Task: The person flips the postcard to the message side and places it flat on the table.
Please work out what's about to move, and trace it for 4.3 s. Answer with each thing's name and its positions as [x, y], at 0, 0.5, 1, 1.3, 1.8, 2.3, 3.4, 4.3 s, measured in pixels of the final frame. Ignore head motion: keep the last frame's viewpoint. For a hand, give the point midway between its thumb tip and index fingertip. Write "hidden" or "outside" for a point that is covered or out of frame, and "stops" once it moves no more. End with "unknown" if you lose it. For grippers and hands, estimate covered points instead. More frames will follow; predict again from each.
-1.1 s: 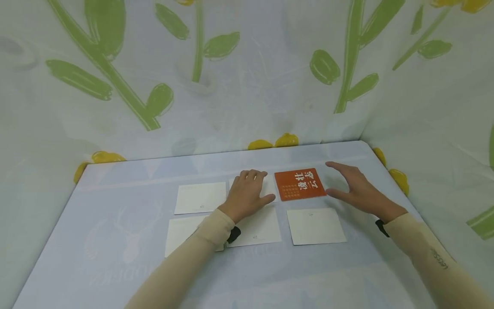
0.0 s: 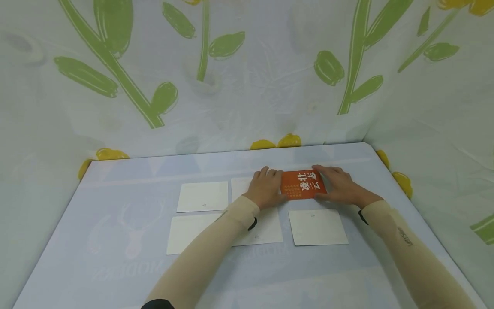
postcard with a red front and white back: [303, 185] [303, 183] [303, 183] [306, 186] [309, 187] [311, 192] [314, 182] [305, 191]
left hand: [284, 185] [285, 183] [281, 177] [283, 184] [286, 186] [286, 195] [289, 184] unknown
right hand: [313, 182] [312, 181] [318, 176] [321, 176] [331, 178] [334, 187] [340, 185] unknown

